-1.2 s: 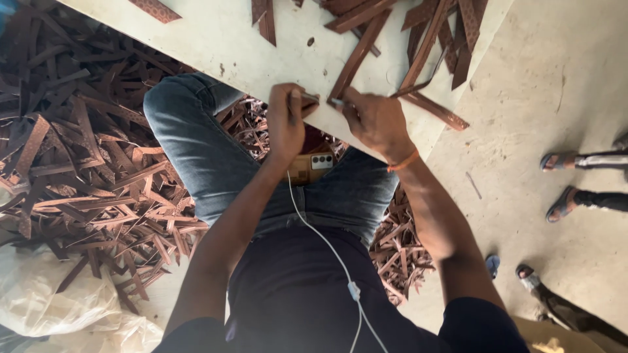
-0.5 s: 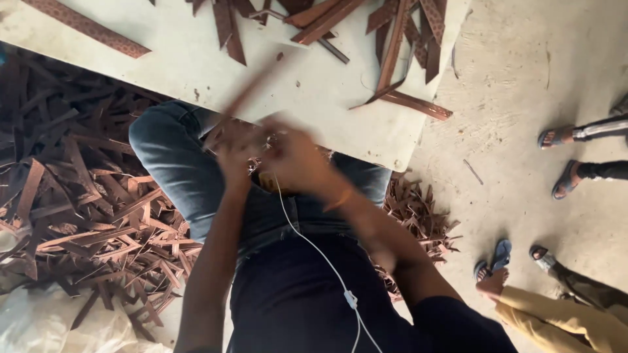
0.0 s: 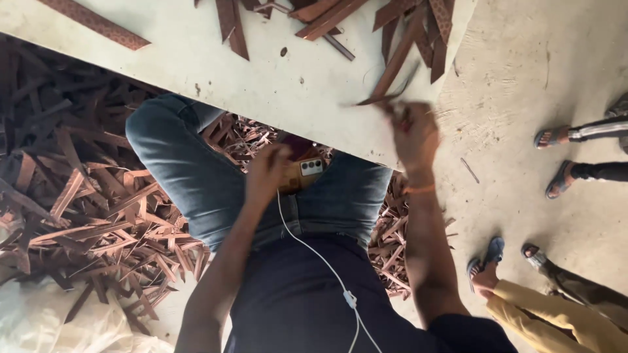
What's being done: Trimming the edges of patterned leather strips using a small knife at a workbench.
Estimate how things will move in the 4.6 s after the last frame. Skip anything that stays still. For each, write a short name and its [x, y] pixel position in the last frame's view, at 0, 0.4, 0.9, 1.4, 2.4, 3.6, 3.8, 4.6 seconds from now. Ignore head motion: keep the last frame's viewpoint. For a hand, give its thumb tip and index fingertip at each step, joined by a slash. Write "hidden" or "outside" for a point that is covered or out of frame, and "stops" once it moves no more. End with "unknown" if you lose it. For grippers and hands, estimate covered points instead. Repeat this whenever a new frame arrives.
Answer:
small metal trimming snips: [400, 116] [365, 121] [336, 124] [353, 120] [335, 125] [337, 123] [334, 120] [326, 118]
brown V-shaped leather strip: [389, 76] [325, 91] [324, 93] [330, 94] [327, 89] [326, 93] stops
left hand: [286, 151]/[285, 148] [321, 124]/[314, 117] [321, 132]/[314, 113] [319, 114]/[314, 116] [321, 112]/[315, 110] [314, 109]/[312, 111] [318, 119]/[314, 116] [308, 112]/[307, 110]
right hand: [390, 114]/[401, 108] [347, 115]/[358, 110] [322, 118]/[324, 112] [334, 123]/[346, 109] [331, 126]/[332, 118] [334, 122]/[337, 115] [328, 120]/[332, 113] [326, 118]/[336, 118]

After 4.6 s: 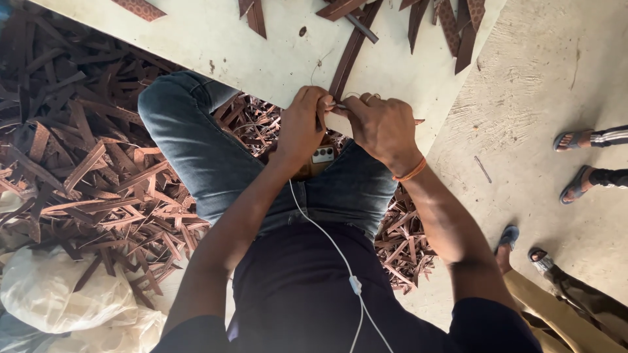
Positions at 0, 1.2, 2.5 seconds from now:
small metal trimming snips: [343, 107] [338, 110] [294, 144]
brown V-shaped leather strip: [341, 78] [337, 81] [158, 148]
left hand: [325, 99]/[325, 97] [313, 104]/[312, 100] [284, 113]/[283, 105]
right hand: [343, 107]/[353, 108] [335, 115]/[346, 107] [281, 147]/[289, 130]

